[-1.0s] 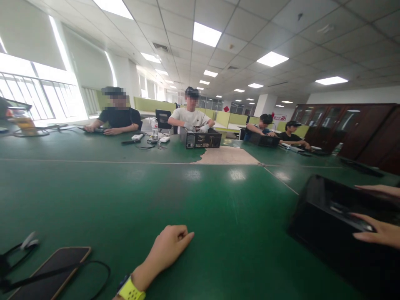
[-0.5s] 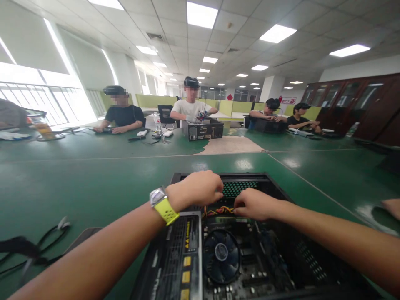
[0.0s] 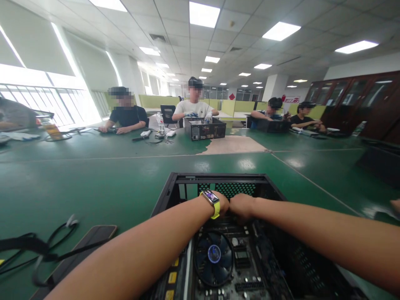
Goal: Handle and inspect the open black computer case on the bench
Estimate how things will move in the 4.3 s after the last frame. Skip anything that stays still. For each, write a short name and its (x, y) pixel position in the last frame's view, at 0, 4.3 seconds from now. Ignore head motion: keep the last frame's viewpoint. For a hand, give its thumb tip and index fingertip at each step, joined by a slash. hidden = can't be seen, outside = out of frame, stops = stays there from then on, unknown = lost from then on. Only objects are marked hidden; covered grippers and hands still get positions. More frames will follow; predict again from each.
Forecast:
left hand: (224, 227)/(222, 219) (201, 202)/(184, 211)

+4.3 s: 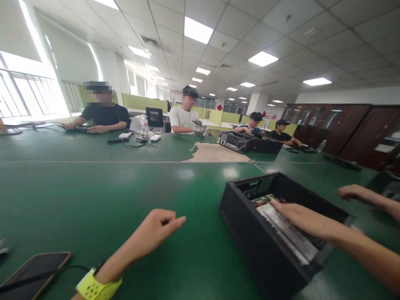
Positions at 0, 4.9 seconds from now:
open black computer case: (281, 229) (191, 136)
left hand: (186, 216)/(166, 227) (183, 245)/(173, 255)
right hand: (271, 201)/(272, 213) (204, 288)/(219, 290)

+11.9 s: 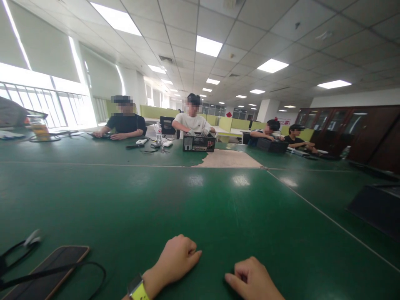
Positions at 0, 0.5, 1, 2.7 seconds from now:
open black computer case with red card: (378, 212) (378, 212) (306, 231) (244, 190)
left hand: (199, 251)/(186, 260) (201, 249)/(187, 258) (223, 215)/(207, 227) unknown
right hand: (229, 278)/(242, 290) (293, 268)/(285, 242) (312, 259)/(297, 233) (270, 217)/(269, 208)

